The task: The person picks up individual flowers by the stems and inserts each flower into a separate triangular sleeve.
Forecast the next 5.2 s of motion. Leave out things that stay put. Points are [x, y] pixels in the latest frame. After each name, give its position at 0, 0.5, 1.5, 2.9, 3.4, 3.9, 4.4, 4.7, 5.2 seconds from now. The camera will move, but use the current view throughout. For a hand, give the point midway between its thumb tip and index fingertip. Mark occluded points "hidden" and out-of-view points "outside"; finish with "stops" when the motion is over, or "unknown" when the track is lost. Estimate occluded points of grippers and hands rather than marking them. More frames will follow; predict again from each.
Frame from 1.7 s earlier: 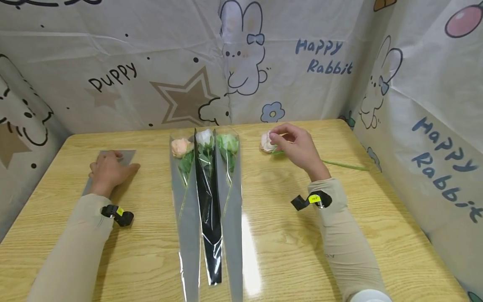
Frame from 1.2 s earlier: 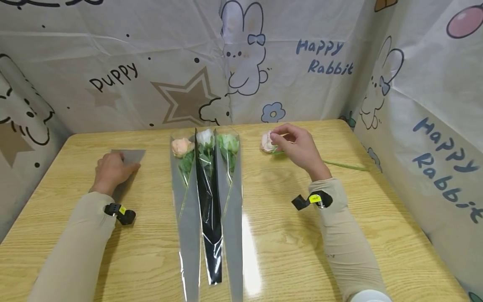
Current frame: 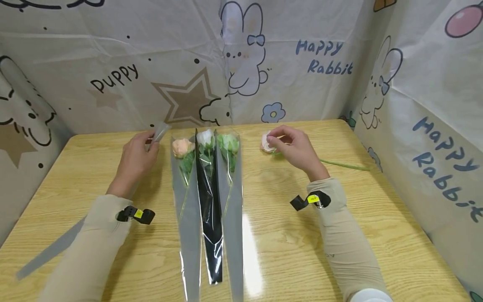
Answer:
gray triangular flower sleeve: [75, 233] [117, 210] [164, 200] [161, 203] stops
left hand: [154, 137] [183, 140] [224, 167] [228, 172] [227, 170] [227, 169] [226, 170] [226, 170] [223, 167]
right hand: [262, 139] [249, 147] [237, 155] [228, 166] stops

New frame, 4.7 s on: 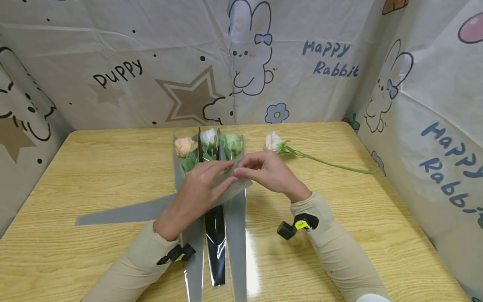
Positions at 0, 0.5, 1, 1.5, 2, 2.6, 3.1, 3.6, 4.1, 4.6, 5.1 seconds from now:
gray triangular flower sleeve: [165, 206] [163, 206] [163, 204] [164, 202] [170, 198] [171, 199] stops
right hand: [231, 173] [232, 170] [236, 166] [237, 163] [236, 169] [235, 169] [236, 170] [238, 166] [241, 165] [243, 166] [247, 164]

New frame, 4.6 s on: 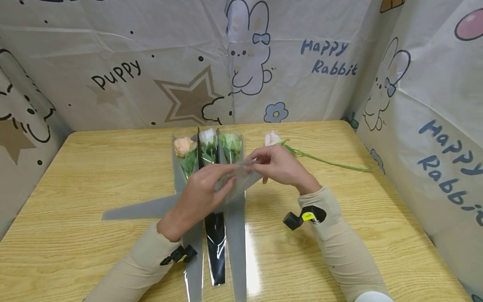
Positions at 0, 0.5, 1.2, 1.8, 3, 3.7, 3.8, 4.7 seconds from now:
gray triangular flower sleeve: [171, 204] [169, 202] [172, 196] [172, 195] [170, 196] [166, 194] stops
pale pink rose: [299, 152] [299, 152] [299, 152] [299, 152] [299, 152] [269, 144] [268, 143] [277, 149]
right hand: [242, 165] [245, 163] [248, 163] [248, 160] [272, 141] [267, 141] [268, 142] [278, 145]

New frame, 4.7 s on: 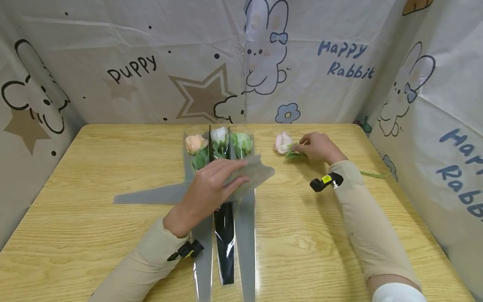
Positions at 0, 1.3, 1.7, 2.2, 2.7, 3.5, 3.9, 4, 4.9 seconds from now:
pale pink rose: [299, 153] [300, 150] [297, 138] [308, 130] [314, 127] [323, 127] [336, 122] [341, 120] [383, 124]
right hand: [290, 147] [290, 147] [288, 136] [299, 120] [308, 115] [318, 119] [332, 114] [338, 113] [394, 116]

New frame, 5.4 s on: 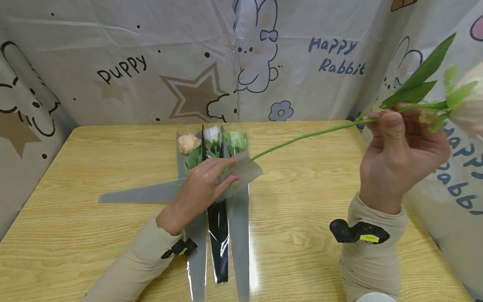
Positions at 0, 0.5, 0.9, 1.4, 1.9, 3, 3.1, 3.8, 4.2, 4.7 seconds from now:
gray triangular flower sleeve: [174, 190] [173, 191] [172, 191] [172, 191] [171, 191] [168, 189] [168, 190] [165, 191] [163, 196] [158, 200]
pale pink rose: [359, 122] [337, 121] [316, 124] [297, 127] [288, 131] [263, 140] [259, 141] [249, 147] [250, 145] [247, 148]
left hand: [234, 168] [234, 167] [234, 167] [234, 167] [234, 167] [231, 165] [230, 164] [229, 163] [228, 162] [226, 161]
right hand: [378, 116] [349, 114] [327, 114] [305, 119] [296, 120] [267, 133] [263, 136] [253, 142] [256, 137] [254, 138]

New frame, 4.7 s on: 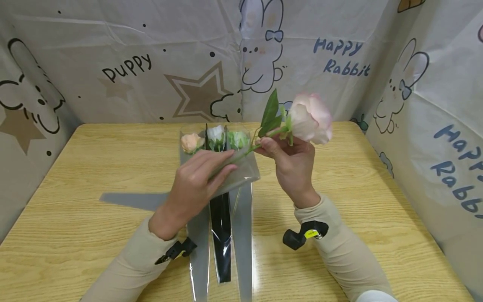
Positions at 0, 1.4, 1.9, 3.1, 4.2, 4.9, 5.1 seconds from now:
gray triangular flower sleeve: [163, 199] [162, 189] [163, 190] [163, 200] [161, 211] [216, 195] [196, 213]
pale pink rose: [253, 148] [241, 154] [238, 156] [237, 159] [237, 160] [233, 164] [230, 168]
left hand: [231, 161] [225, 156] [226, 158] [225, 159] [229, 162] [222, 157] [218, 152]
right hand: [260, 138] [247, 147] [242, 149] [242, 146] [238, 150] stops

